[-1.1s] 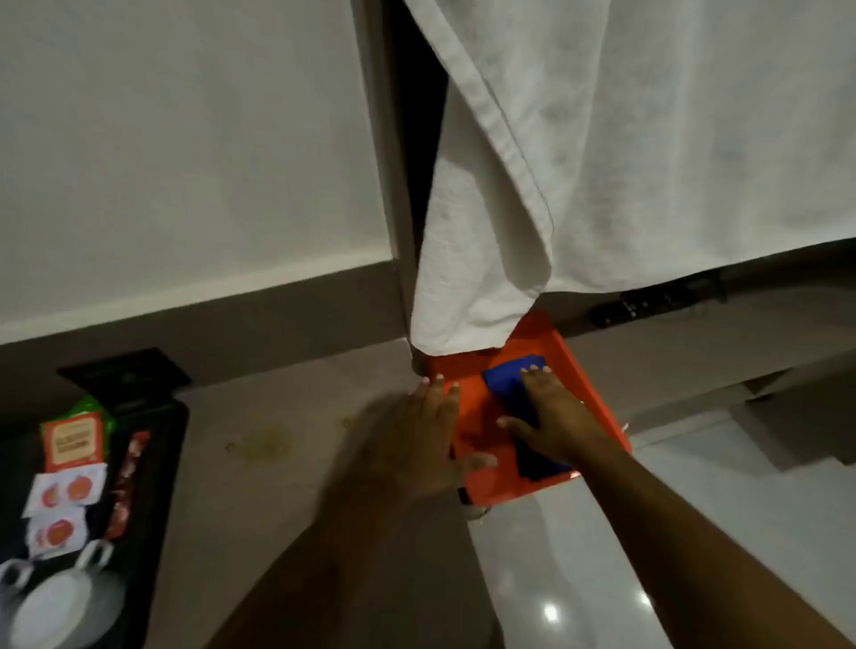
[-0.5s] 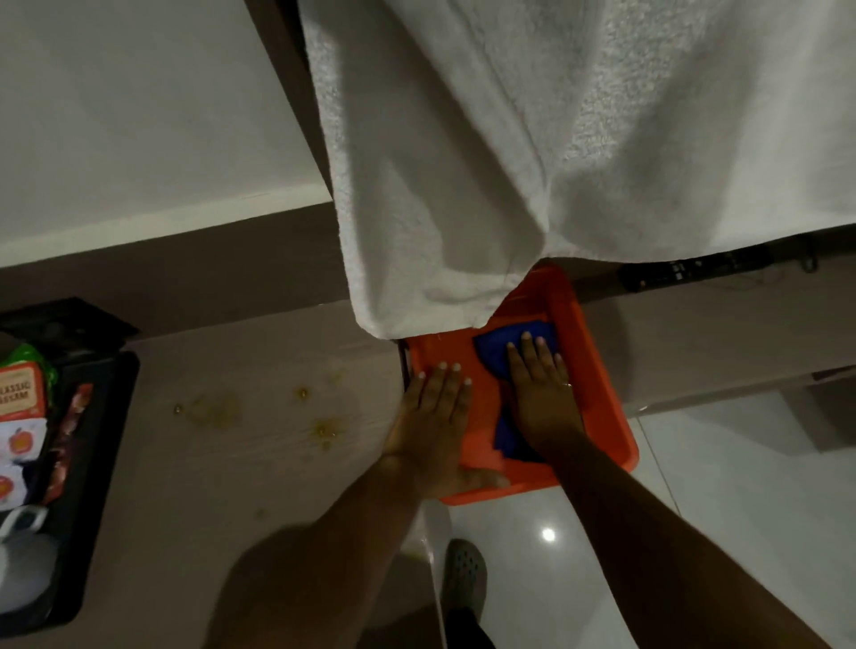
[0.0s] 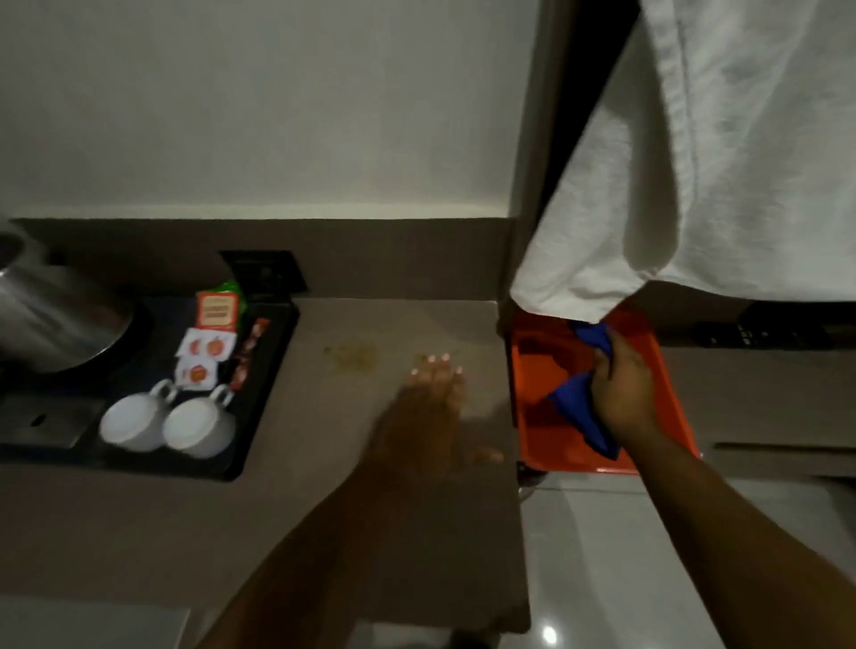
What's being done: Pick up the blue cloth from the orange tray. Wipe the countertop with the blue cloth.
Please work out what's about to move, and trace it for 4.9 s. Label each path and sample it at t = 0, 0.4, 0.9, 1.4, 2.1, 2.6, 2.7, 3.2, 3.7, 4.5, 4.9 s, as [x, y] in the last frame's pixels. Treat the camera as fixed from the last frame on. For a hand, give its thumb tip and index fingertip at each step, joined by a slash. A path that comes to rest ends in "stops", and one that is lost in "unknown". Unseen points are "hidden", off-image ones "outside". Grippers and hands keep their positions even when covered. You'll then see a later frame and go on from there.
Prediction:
blue cloth: [588, 391] [364, 537] [390, 458] [445, 481] [456, 455] [492, 504] [490, 486] [462, 441] [453, 403] [394, 371] [408, 352]
left hand: [497, 453]/[455, 380] [310, 529]/[267, 503] [258, 512]/[187, 492] [255, 502]/[163, 493] [253, 497]/[167, 487] [252, 500]/[163, 488] [256, 498]/[166, 486] [254, 496]/[175, 487] [258, 498]/[178, 490] stops
right hand: [600, 355]/[607, 337] [354, 516]/[358, 472] [357, 441]/[383, 404] [420, 465]/[445, 424] [432, 435]/[458, 402] [463, 484]/[490, 438] [464, 464]/[500, 429] [436, 422]/[461, 389] [427, 386]/[448, 357] [371, 357]/[397, 330] [383, 340]/[406, 316]

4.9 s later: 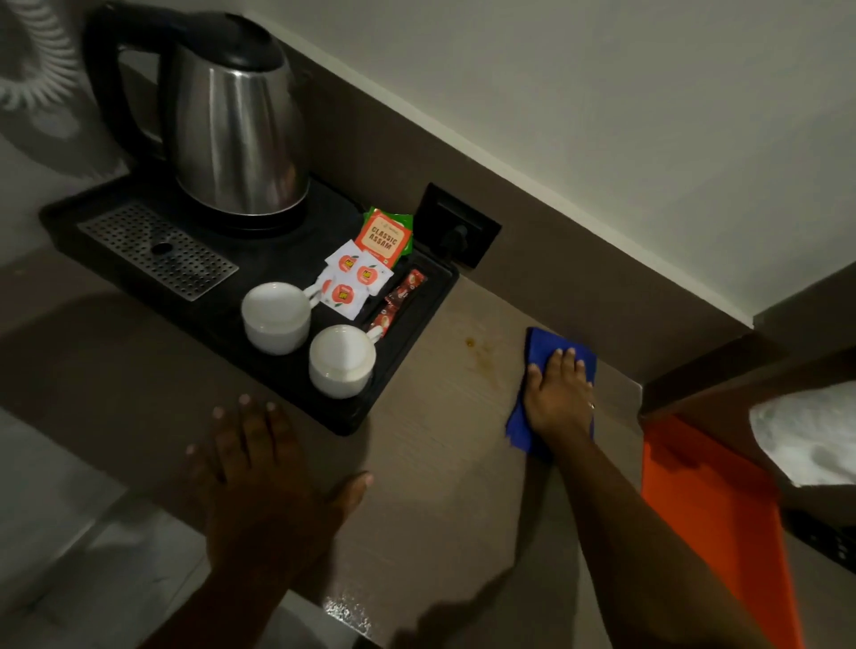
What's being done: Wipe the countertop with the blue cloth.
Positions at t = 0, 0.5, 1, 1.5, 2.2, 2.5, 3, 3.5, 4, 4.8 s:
blue cloth: [551, 391] [544, 386] [534, 383] [512, 432] [520, 487] [490, 476] [568, 598] [545, 592] [505, 388] [479, 582]
right hand: [534, 364]/[560, 351] [524, 361]/[545, 341] [511, 358]/[531, 335] [494, 411]/[511, 375] [491, 469]/[504, 419] [479, 443]/[524, 433] [550, 561]/[594, 541] [523, 563]/[547, 513] [481, 364]/[516, 351] [446, 549]/[472, 496]

